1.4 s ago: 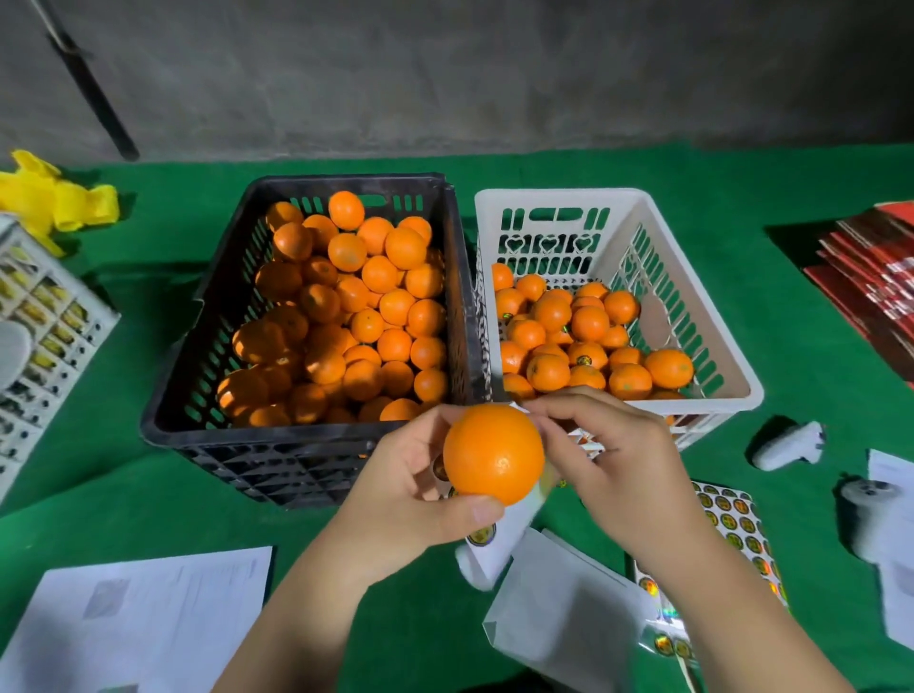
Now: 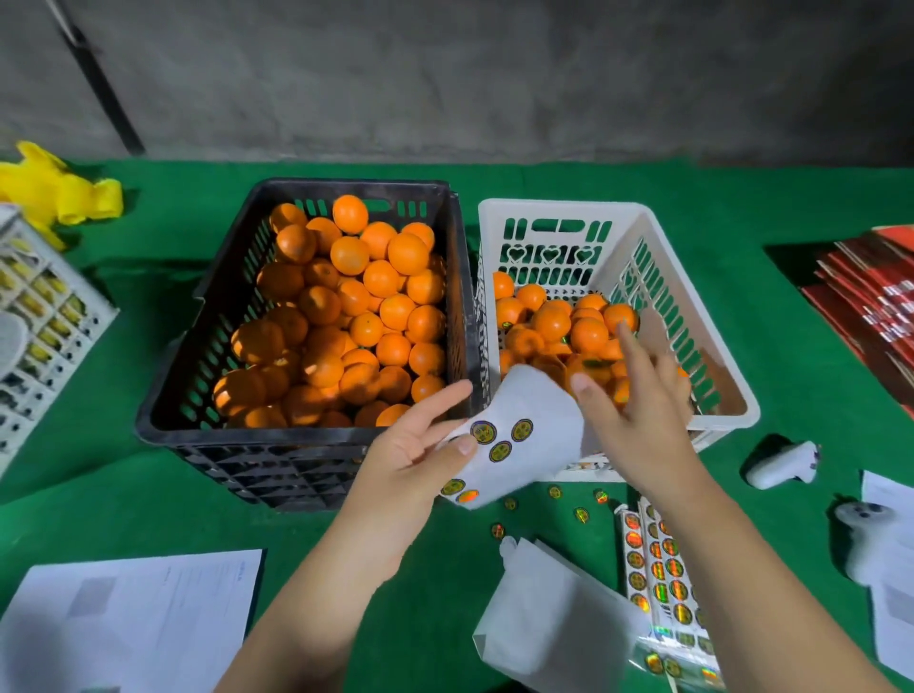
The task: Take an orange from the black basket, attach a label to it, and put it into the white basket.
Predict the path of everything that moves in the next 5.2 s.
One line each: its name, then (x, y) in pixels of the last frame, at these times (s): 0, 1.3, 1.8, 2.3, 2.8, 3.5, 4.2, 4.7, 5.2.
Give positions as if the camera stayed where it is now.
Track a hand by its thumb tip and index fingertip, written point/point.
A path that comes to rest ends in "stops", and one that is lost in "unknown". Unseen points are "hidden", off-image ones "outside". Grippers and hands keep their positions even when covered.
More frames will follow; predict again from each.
white sticker sheet: (517, 436) (541, 428) (551, 396) (548, 543) (560, 542) (528, 551) (522, 455) (499, 403) (497, 404)
orange: hidden (385, 330) (482, 455) (481, 490) (489, 497) (503, 473) (605, 355) (555, 288) (555, 288)
left hand: (478, 443)/(474, 390) (355, 305)/(405, 308) (487, 526)/(496, 424) (490, 525)/(499, 435) (506, 542)/(493, 441) (532, 496)/(511, 432) (465, 456)/(457, 381) (384, 321)/(393, 292) (370, 380)/(368, 351)
right hand: (569, 380)/(607, 331) (597, 418)/(585, 390) (549, 438)/(547, 399) (566, 447)/(545, 442) (576, 448)/(550, 439) (529, 495)/(513, 436) (575, 385)/(639, 296) (548, 403)/(532, 377) (544, 414)/(528, 381)

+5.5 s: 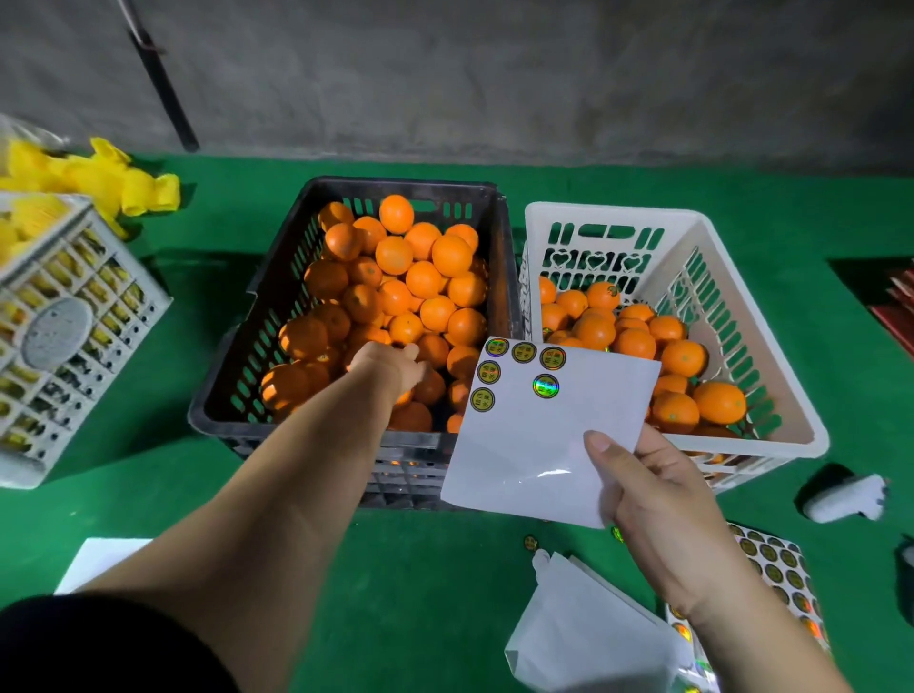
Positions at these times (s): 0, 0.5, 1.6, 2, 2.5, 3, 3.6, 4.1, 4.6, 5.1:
white sticker sheet: (548, 432) (565, 424) (600, 560) (570, 618) (558, 635) (545, 531) (521, 440) (530, 444) (520, 446) (545, 436)
orange: hidden (458, 368) (522, 524) (526, 517) (524, 524) (623, 354) (666, 360) stops
left hand: (389, 393)/(419, 352) (477, 353)/(467, 327) (560, 586)/(535, 480) (573, 571)/(541, 489) (564, 564)/(541, 494) (491, 455)/(455, 394) (443, 345)/(444, 319) (367, 384)/(369, 345) (367, 392)/(392, 336) (431, 287)/(445, 283)
right hand: (597, 444)/(578, 410) (618, 436)/(601, 400) (602, 467)/(595, 485) (568, 493)/(551, 477) (523, 586)/(521, 467) (612, 403)/(651, 299) (571, 426)/(564, 407) (573, 439)/(567, 412) (567, 443)/(556, 413) (583, 435)/(581, 394)

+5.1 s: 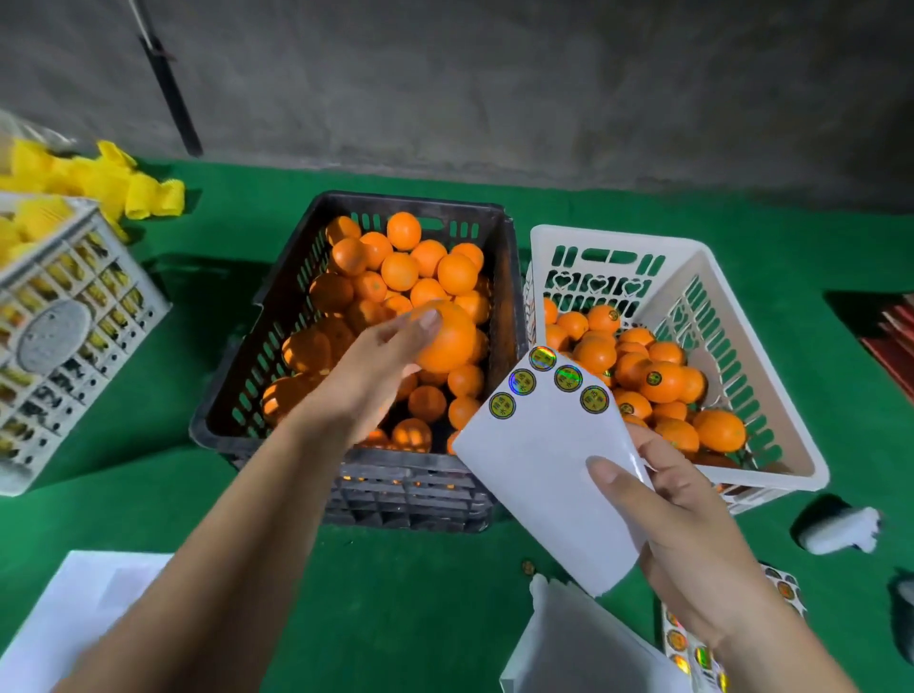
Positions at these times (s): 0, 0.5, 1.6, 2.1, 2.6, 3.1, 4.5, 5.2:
white sticker sheet: (554, 464) (559, 565) (549, 655) (549, 668) (554, 677) (569, 683) (581, 657) (567, 418)
orange: (441, 337) (516, 498) (553, 570) (564, 573) (581, 577) (585, 579) (662, 479) hidden
left hand: (447, 312)/(457, 306) (552, 537)/(523, 454) (607, 612)/(581, 474) (612, 619)/(596, 481) (631, 625)/(610, 496) (630, 625)/(615, 498) (605, 621)/(581, 446) (528, 367)/(542, 332)
right hand: (593, 465)/(591, 423) (588, 498)/(602, 436) (633, 513)/(615, 525) (628, 521)/(617, 537) (642, 536)/(630, 561) (633, 534)/(627, 559) (645, 525)/(666, 430) (612, 401)/(608, 405)

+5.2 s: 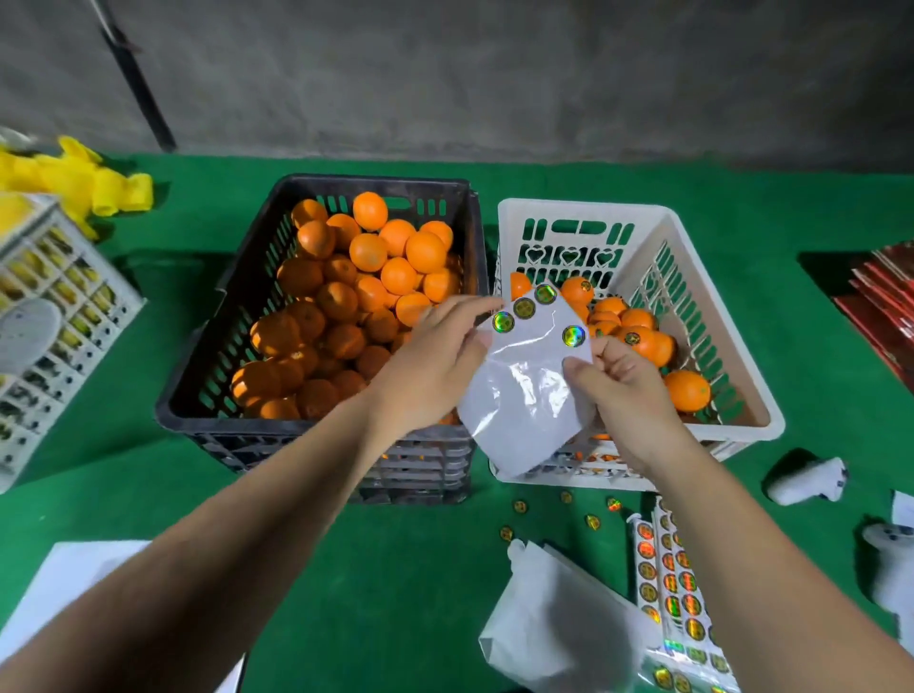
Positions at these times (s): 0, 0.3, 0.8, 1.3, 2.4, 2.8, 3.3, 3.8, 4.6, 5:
white sticker sheet: (526, 383) (526, 368) (524, 362) (528, 368) (526, 477) (564, 482) (507, 606) (556, 569) (532, 345) (535, 351)
orange: (426, 251) (426, 251) (429, 237) (452, 270) (506, 580) (532, 583) (525, 515) (626, 432) hidden hidden
left hand: (484, 335)/(498, 300) (450, 328)/(485, 272) (406, 266)/(439, 220) (478, 286)/(464, 270) (540, 661)/(540, 487) (558, 673)/(557, 497) (571, 576)/(538, 467) (523, 461)/(525, 430) (486, 280)/(501, 288) unknown
right hand: (569, 364)/(566, 368) (567, 353)/(576, 362) (572, 348)/(573, 356) (572, 350)/(570, 356) (549, 486)/(527, 443) (616, 436)/(592, 432) (573, 548)/(546, 467) (600, 491)/(660, 378) (580, 352)/(569, 342) (586, 357)/(574, 343)

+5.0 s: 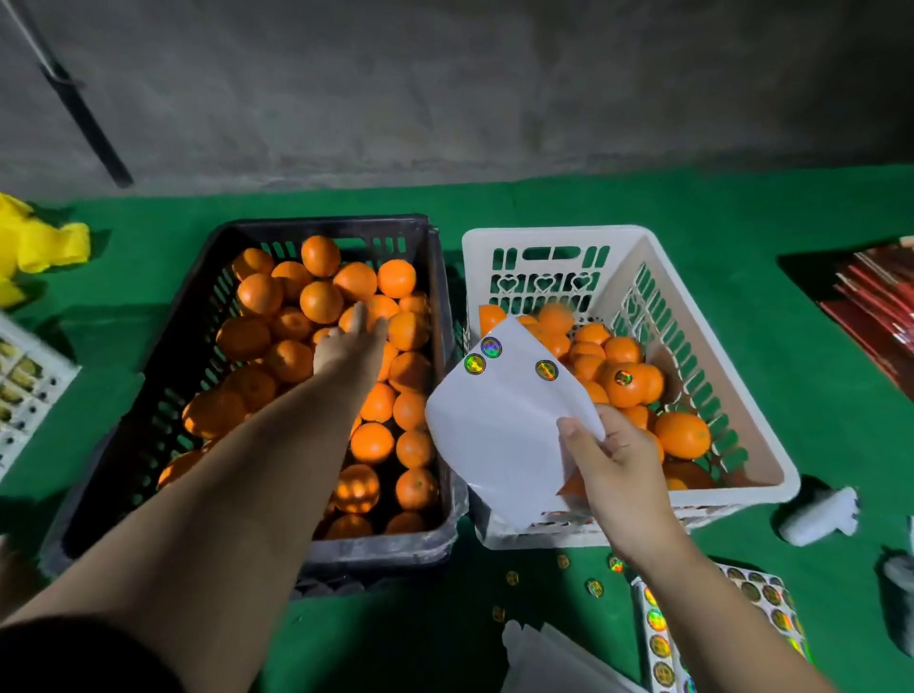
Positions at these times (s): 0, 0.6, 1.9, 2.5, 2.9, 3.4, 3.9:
white sticker sheet: (511, 417) (508, 434) outside outside outside outside (500, 446)
orange: (360, 321) (394, 318) (484, 592) (516, 633) (520, 673) (594, 546) hidden
right hand: (569, 422)/(555, 407) (570, 424)/(557, 408) (609, 662)/(589, 679) outside/(532, 671) outside/(498, 678) (599, 677)/(613, 522) (554, 421)/(543, 427)

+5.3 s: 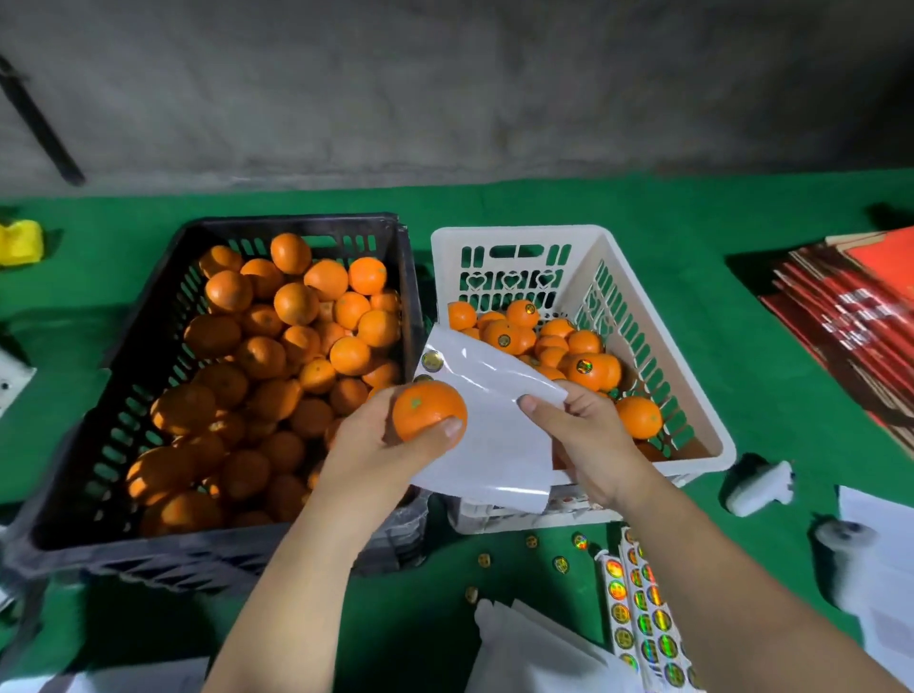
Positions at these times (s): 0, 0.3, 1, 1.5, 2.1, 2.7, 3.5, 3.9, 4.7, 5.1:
white sticker sheet: (488, 421) (496, 454) (597, 624) (564, 659) outside (517, 674) (476, 479) (473, 474) (497, 427) (494, 426)
orange: (428, 413) (433, 456) (506, 603) (504, 602) (508, 633) (609, 563) (589, 377) (589, 377) (590, 386) (590, 386)
left hand: (460, 423)/(442, 384) (480, 500)/(439, 406) (550, 490)/(580, 492) (574, 670)/(546, 483) outside/(536, 484) (505, 592)/(524, 521) (455, 455)/(444, 415) (451, 450)/(438, 411) (369, 348)/(368, 327) (302, 329)/(306, 280)
right hand: (527, 398)/(517, 388) (547, 419)/(586, 358) (567, 537)/(569, 490) (656, 531)/(645, 524) outside/(498, 581) (557, 660)/(597, 505) (581, 411)/(590, 362) (576, 404)/(598, 334) (533, 391)/(533, 414) (531, 396)/(531, 412)

